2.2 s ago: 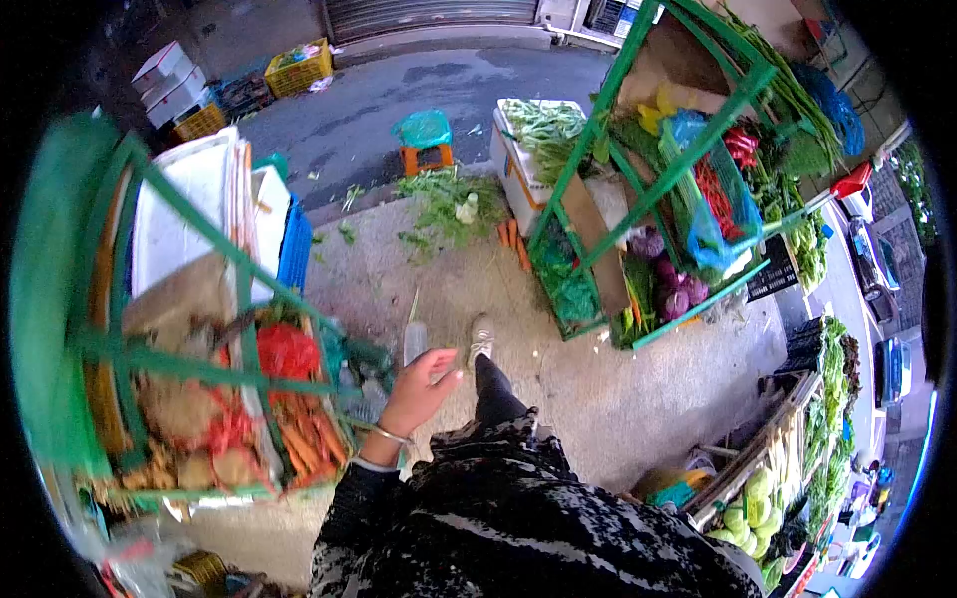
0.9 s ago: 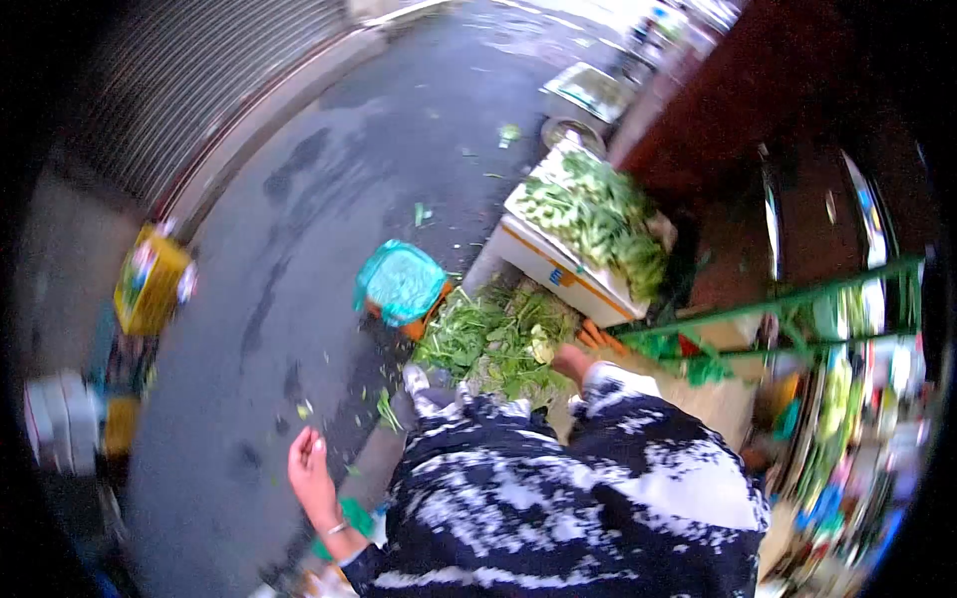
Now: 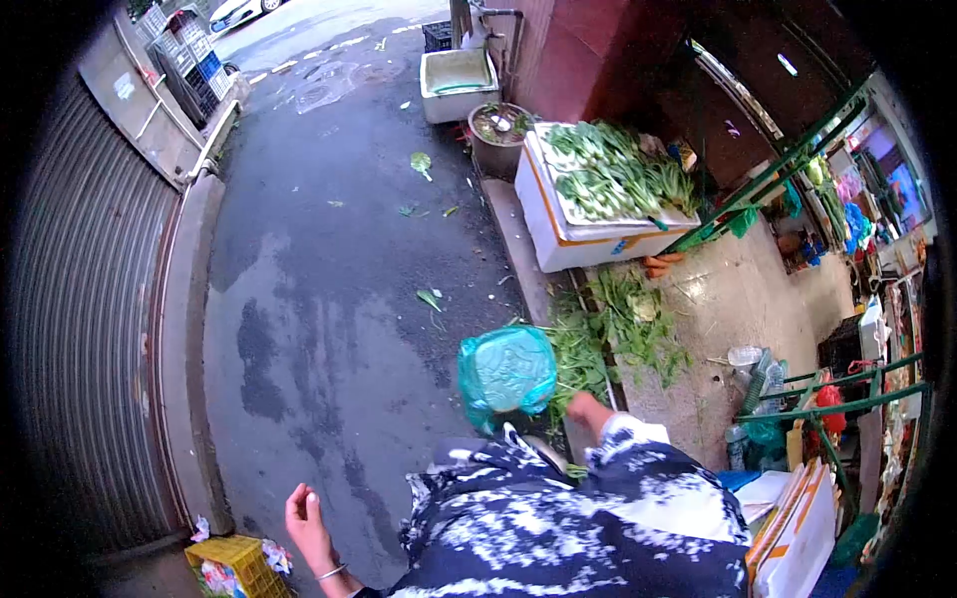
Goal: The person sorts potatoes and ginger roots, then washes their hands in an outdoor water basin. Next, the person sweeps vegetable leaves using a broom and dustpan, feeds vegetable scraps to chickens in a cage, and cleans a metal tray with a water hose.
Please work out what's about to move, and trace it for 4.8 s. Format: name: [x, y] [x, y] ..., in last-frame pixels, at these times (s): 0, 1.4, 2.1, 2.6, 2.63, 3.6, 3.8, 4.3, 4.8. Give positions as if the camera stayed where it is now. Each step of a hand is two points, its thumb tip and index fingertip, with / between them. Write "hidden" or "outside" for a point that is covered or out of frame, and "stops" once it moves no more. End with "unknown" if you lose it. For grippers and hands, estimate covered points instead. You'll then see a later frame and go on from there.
left hand: [314, 495]/[307, 486] [332, 46]/[333, 47] [383, 43]/[397, 43] [387, 65]/[399, 67] [387, 64]/[399, 67] [407, 53]/[414, 56] [391, 61]/[397, 66] [396, 65]/[405, 69] [420, 58]/[421, 60]
right hand: [572, 412]/[574, 411] [479, 169]/[479, 179] [425, 63]/[424, 64] [457, 92]/[455, 94] [448, 84]/[446, 85] [406, 56]/[407, 60] [400, 53]/[401, 55] [444, 81]/[441, 83] [415, 63]/[415, 64]

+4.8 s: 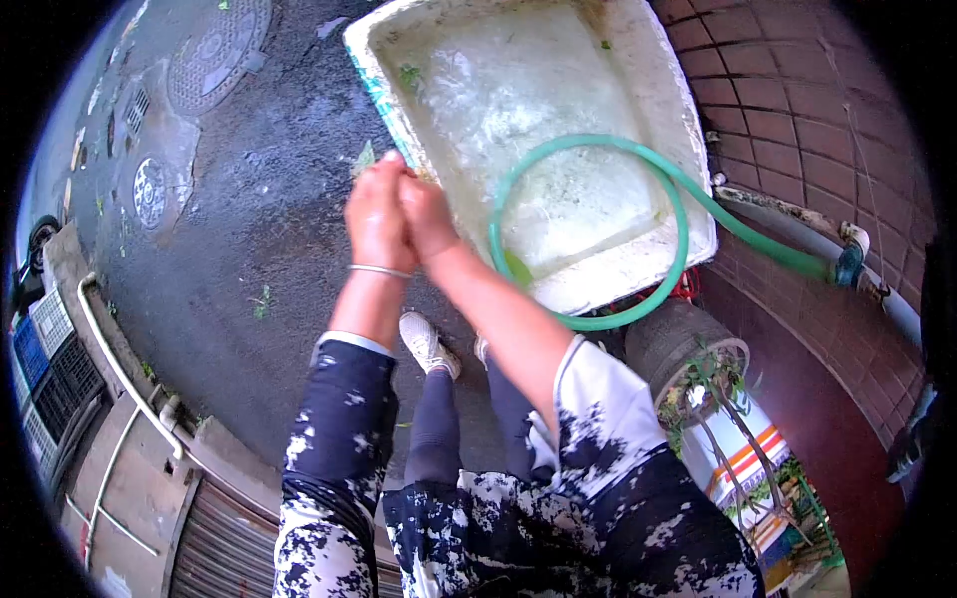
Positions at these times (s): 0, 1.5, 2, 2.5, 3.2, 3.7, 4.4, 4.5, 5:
left hand: [395, 164]/[407, 170] [515, 185]/[540, 183] [540, 220]/[546, 194] [612, 119]/[633, 125] [288, 413]/[275, 386] [681, 452]/[675, 448] [685, 520]/[689, 511] [690, 516]/[693, 507] [690, 509]/[690, 503]
right hand: [384, 185]/[384, 191] [564, 168]/[569, 168] [540, 202]/[545, 192] [669, 140]/[624, 112] [524, 571]/[522, 569] [470, 575]/[465, 570] [566, 574]/[565, 571] [577, 573]/[576, 571] [629, 514]/[621, 510]

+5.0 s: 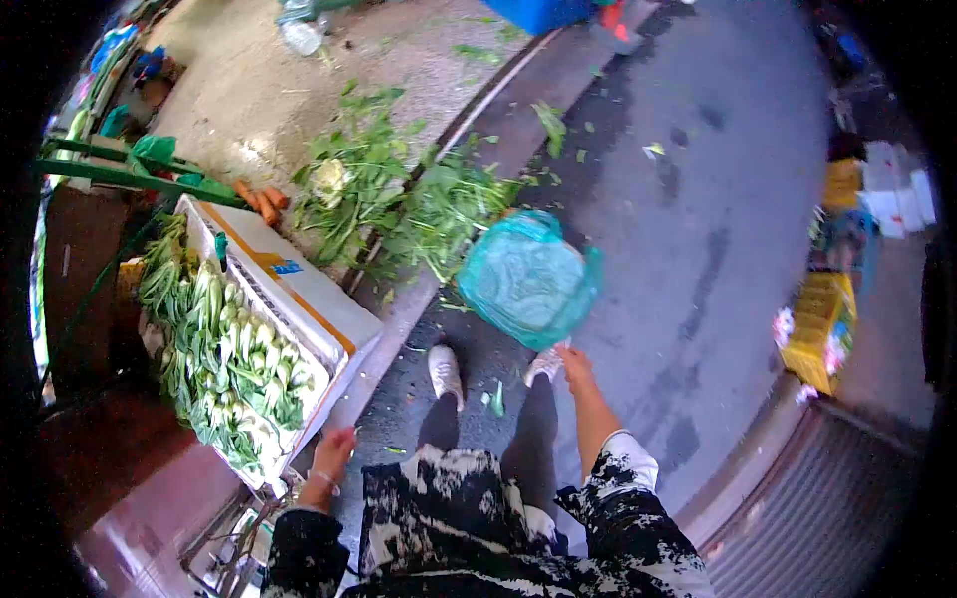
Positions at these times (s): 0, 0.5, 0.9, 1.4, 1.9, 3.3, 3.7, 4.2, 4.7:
orange stool covered with green plastic: [528, 281] [525, 255] [614, 235] [438, 13] outside stops
red broom: [616, 18] [616, 18] [616, 18] [616, 18] [616, 18] outside outside outside outside
long-handled metal dustpan: [622, 39] [622, 39] [622, 39] hidden hidden [629, 41] [637, 37] [633, 60] [627, 203]
left hand: [354, 439]/[353, 433] [419, 463]/[416, 459] [414, 424]/[411, 415] [344, 305]/[348, 309] [298, 169]/[304, 176] outside outside outside [758, 112]/[760, 120]
right hand: [556, 347]/[564, 347] [548, 247]/[558, 251] [633, 195]/[633, 202] outside [620, 142]/[636, 156] unknown

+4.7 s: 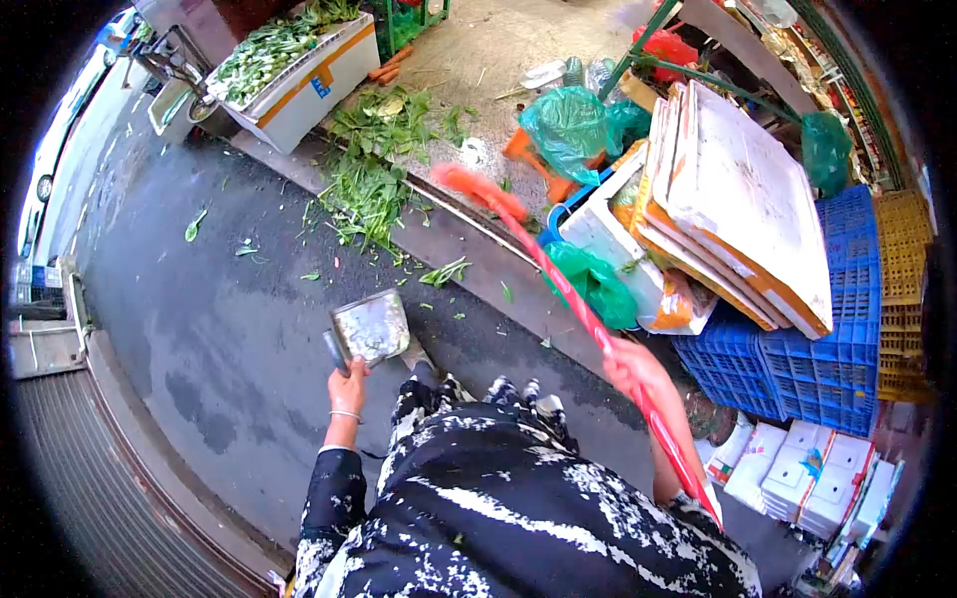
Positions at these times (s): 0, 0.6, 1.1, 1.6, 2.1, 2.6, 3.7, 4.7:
red broom: [568, 292] [485, 92] [450, 33] [371, 49] [341, 86] [280, 84] [332, 211] [245, 139]
long-handled metal dustpan: [369, 329] [326, 229] [321, 170] [290, 159] [272, 147] [273, 171] [275, 190] [268, 118]
pile of green vegetable leaves: [374, 164] [374, 164] [351, 63] [338, 77] [311, 99] [293, 109] [309, 145] [301, 113]
left hand: [361, 357]/[365, 371] [265, 244]/[270, 256] [239, 166]/[241, 178] [236, 143]/[237, 155] [224, 134]/[220, 143] [210, 139]/[209, 148] [209, 137]/[205, 147] [255, 83]/[252, 87]
right hand: [608, 352]/[603, 348] [516, 129]/[517, 134] [497, 74]/[497, 76] [398, 95]/[400, 100] [367, 127]/[367, 132] [305, 133]/[305, 139] [357, 261]/[361, 263] [265, 180]/[262, 186]

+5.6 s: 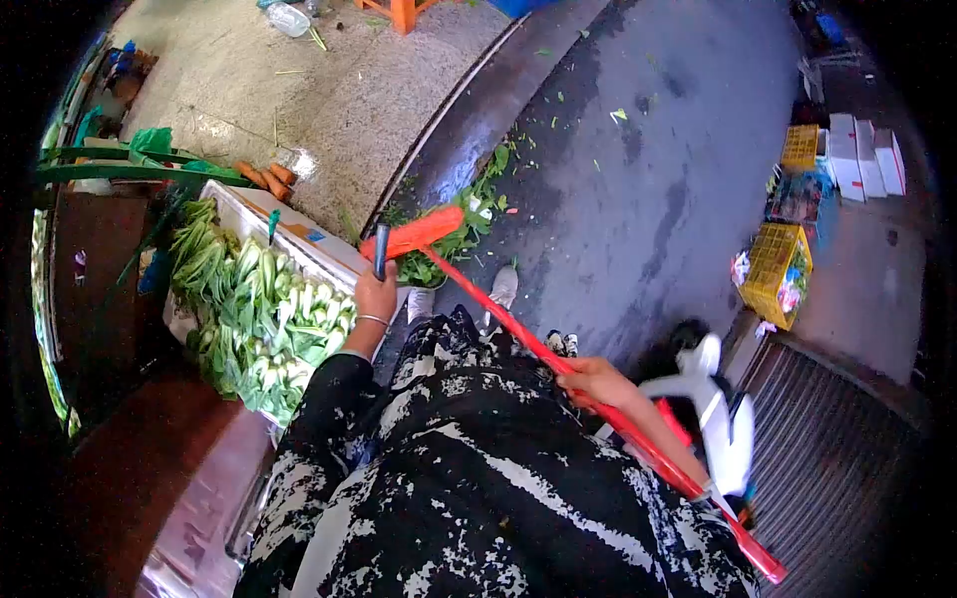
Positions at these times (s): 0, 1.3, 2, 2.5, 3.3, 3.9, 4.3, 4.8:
red broom: [526, 338] [616, 326] [591, 345] [525, 363] [563, 377] [529, 491] [592, 503] [682, 470]
long-handled metal dustpan: [404, 266] [432, 301] [464, 365] [431, 392] [424, 397] [444, 407] [535, 421] [706, 366]
pile of green vegetable leaves: [446, 236] [445, 277] [469, 342] [438, 379] [431, 373] [459, 400] [550, 418] [713, 368]
left hand: [393, 265]/[387, 277] [417, 327]/[414, 338] [438, 425]/[424, 437] [431, 433]/[422, 436] [436, 427]/[428, 433] [434, 431]/[428, 425] [512, 418]/[498, 423] [723, 336]/[713, 337]
right hand: [561, 379]/[558, 379] [614, 334]/[613, 338] [587, 344]/[591, 352] [516, 364]/[522, 370] [550, 360]/[552, 370] [512, 487]/[512, 483] [577, 498]/[575, 497] [680, 477]/[676, 464]

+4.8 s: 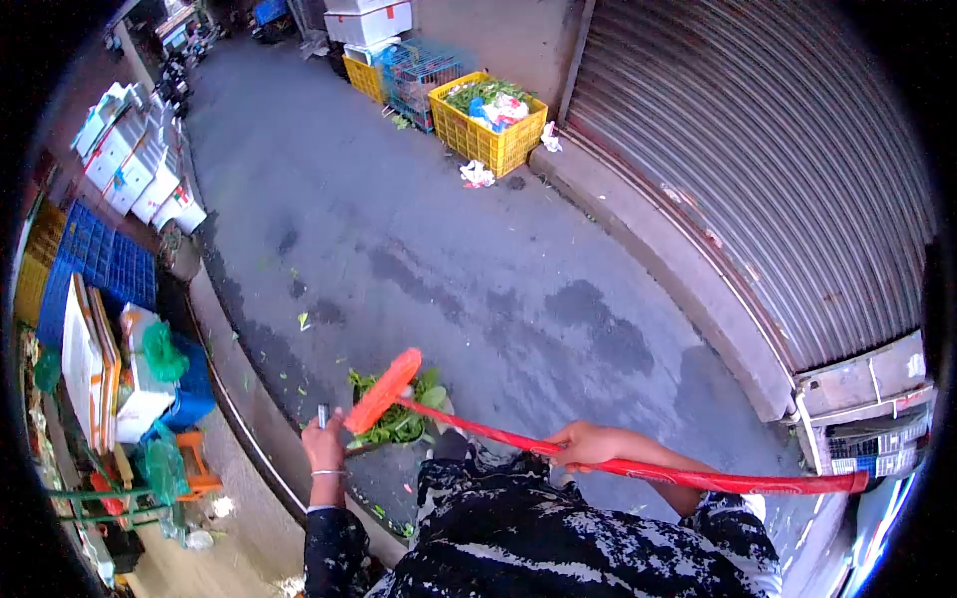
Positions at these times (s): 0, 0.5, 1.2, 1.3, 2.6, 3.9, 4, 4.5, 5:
red broom: [553, 450] [528, 210] [573, 57] [563, 47] [564, 12] [567, 6] outside [566, 41] [566, 41]
long-handled metal dustpan: [392, 417] [421, 201] [489, 86] [491, 85] [467, 81] [520, 96] [518, 97] [499, 99] [499, 99]
pile of green vegetable leaves: [395, 408] [424, 188] [489, 73] [494, 76] [504, 91] [477, 96] stops
left hand: [341, 412]/[337, 430] [375, 141]/[366, 150] [473, 21]/[471, 26] [488, 15]/[484, 20] [507, 20]/[501, 27] [519, 40]/[516, 44] [517, 43]/[514, 48] [492, 71]/[487, 76] [409, 171]/[408, 177]
right hand: [554, 462]/[540, 455] [548, 229]/[543, 225] [607, 60]/[602, 64] [594, 37]/[589, 44] outside outside outside [570, 65]/[572, 67] outside

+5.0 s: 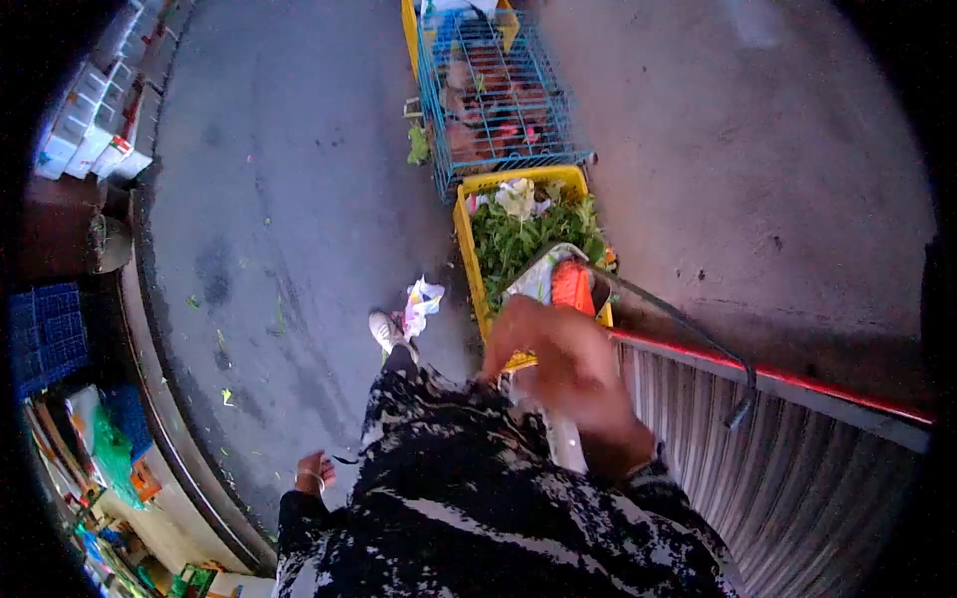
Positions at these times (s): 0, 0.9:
left hand: [328, 453]/[326, 457] [247, 362]/[250, 367]
right hand: [517, 377]/[495, 359] outside

